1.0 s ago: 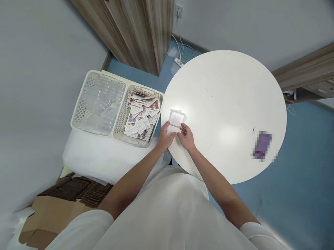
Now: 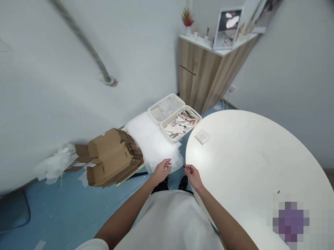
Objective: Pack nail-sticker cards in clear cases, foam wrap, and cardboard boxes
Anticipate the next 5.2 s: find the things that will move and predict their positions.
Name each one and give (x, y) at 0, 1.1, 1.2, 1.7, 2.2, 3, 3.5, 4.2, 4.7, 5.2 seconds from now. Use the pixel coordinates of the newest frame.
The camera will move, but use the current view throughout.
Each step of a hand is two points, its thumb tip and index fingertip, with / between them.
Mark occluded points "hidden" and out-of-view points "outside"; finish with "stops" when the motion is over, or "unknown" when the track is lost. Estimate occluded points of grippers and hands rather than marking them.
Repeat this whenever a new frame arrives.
brown cardboard mailer box: (110, 158) (109, 156) (109, 155) (108, 156) (106, 155) (109, 153) (185, 154) (227, 180) (231, 180) (235, 182)
left hand: (171, 166)/(172, 160) (115, 179)/(111, 167) (116, 178)/(114, 167) (115, 176)/(114, 167) (110, 172)/(115, 172) (121, 178)/(122, 171) (165, 168)/(160, 156) (202, 171)/(200, 174) (207, 171)/(208, 171) (207, 189)/(215, 185)
right hand: (186, 169)/(184, 167) (132, 153)/(134, 148) (132, 153)/(134, 149) (129, 150)/(130, 151) (114, 175)/(119, 174) (135, 154)/(138, 146) (206, 174)/(204, 173) (249, 218)/(242, 209) (241, 212)/(246, 208) (254, 205)/(268, 211)

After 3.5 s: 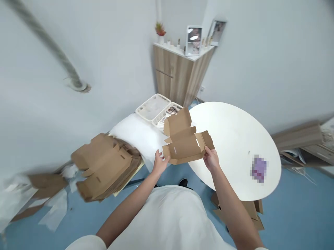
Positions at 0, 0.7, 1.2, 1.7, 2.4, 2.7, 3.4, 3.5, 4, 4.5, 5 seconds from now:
brown cardboard mailer box: (184, 139) (220, 153) (221, 152) (224, 152) (225, 149) (224, 149) (219, 151) (218, 152) (214, 156) (213, 156) (211, 157)
left hand: (169, 156)/(160, 149) (199, 152)/(197, 156) (202, 151)/(202, 152) (206, 164)/(211, 159) (211, 161)/(216, 148) (213, 164)/(218, 147) (204, 162)/(199, 142) (200, 159)/(195, 143) (201, 154)/(200, 150) (200, 155)/(200, 151) (196, 156)/(197, 154)
right hand: (205, 147)/(203, 147) (238, 174)/(232, 171) (232, 173)/(234, 170) (238, 165)/(247, 166) (236, 152)/(233, 154) (236, 153)/(232, 155) (219, 170)/(224, 155) (217, 171)/(223, 157) (212, 173)/(219, 159) (209, 174)/(218, 159) unknown

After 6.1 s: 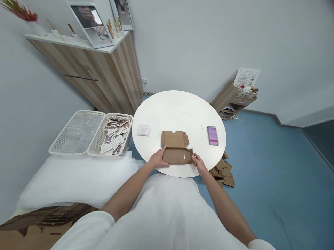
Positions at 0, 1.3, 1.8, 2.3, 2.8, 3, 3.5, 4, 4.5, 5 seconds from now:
white foam-wrapped case: (144, 130) (144, 130) (144, 130) (144, 130) (144, 130) (144, 130) (145, 131) (161, 136) (187, 143) (187, 145)
brown cardboard mailer box: (175, 149) (180, 147) (186, 140) (187, 140) stops
left hand: (169, 166)/(166, 146) (175, 161)/(167, 150) (181, 152)/(178, 147) (180, 153)/(174, 147) (150, 144)/(145, 140) (140, 136)/(133, 132) (141, 136)/(141, 131) (157, 141)/(156, 136) (184, 148)/(184, 144) (185, 153)/(184, 150)
right hand: (193, 156)/(194, 153) (189, 156)/(192, 154) (193, 156)/(195, 150) (194, 155)/(198, 149) (173, 145)/(172, 141) (155, 137)/(157, 135) (149, 135)/(151, 132) (166, 140)/(168, 138) (192, 148)/(191, 144) (189, 153)/(187, 148)

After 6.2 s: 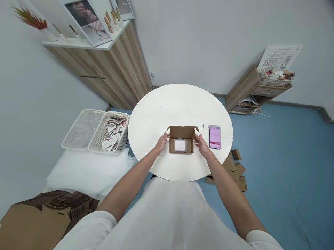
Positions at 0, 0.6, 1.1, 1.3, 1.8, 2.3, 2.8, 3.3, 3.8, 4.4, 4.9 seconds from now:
brown cardboard mailer box: (182, 140) (181, 150) (181, 151) (181, 151) (180, 151) (181, 149) (181, 149) (181, 149) (176, 152) (175, 159) (190, 161)
left hand: (164, 133)/(171, 134) (168, 144)/(172, 144) (175, 158)/(174, 151) (174, 158)/(171, 149) (171, 159)/(168, 148) (168, 149)/(169, 142) (169, 150)/(169, 144) (168, 150)/(167, 144) (164, 158)/(165, 151) (167, 159)/(165, 153) (178, 153)/(180, 152)

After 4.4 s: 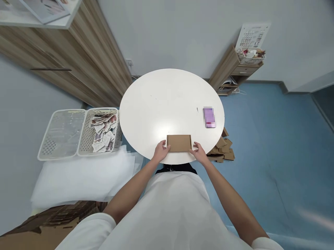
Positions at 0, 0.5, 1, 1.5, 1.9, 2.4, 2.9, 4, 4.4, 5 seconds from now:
brown cardboard mailer box: (179, 143) (195, 141) (248, 148) (254, 142) (254, 142) hidden hidden hidden hidden hidden
left hand: (170, 145)/(166, 140) (181, 137)/(181, 136) (236, 142)/(231, 139) (241, 146)/(235, 144) (221, 149)/(216, 145) (182, 147)/(180, 144) (158, 156)/(155, 153) (103, 154)/(103, 150) (102, 133)/(102, 130) (108, 125)/(106, 118)
right hand: (190, 149)/(194, 142) (204, 145)/(203, 140) (249, 156)/(245, 152) (256, 159)/(256, 160) (240, 154)/(240, 153) (198, 148)/(197, 143) (170, 151)/(168, 150) (118, 145)/(120, 143) (117, 127)/(117, 124) (114, 123)/(111, 119)

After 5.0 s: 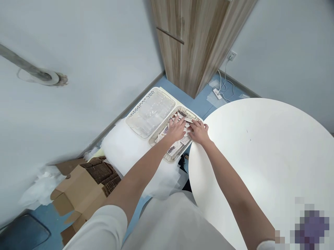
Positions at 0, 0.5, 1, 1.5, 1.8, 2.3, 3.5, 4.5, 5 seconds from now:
nail-sticker card: hidden (174, 148) (170, 177) (212, 204) (248, 232) (269, 241) (224, 193) (201, 171) (201, 160)
left hand: (185, 133)/(188, 124) (175, 154)/(170, 139) (165, 183)/(167, 173) (206, 212)/(205, 202) (245, 231)/(244, 223) (264, 245)/(258, 218) (217, 201)/(223, 184) (195, 177)/(198, 163) (194, 165)/(198, 153)
right hand: (190, 133)/(189, 127) (182, 151)/(180, 148) (178, 181)/(181, 175) (222, 217)/(225, 206) (259, 249)/(257, 232) outside/(277, 249) (222, 203)/(231, 189) (198, 181)/(208, 170) (198, 173)/(207, 162)

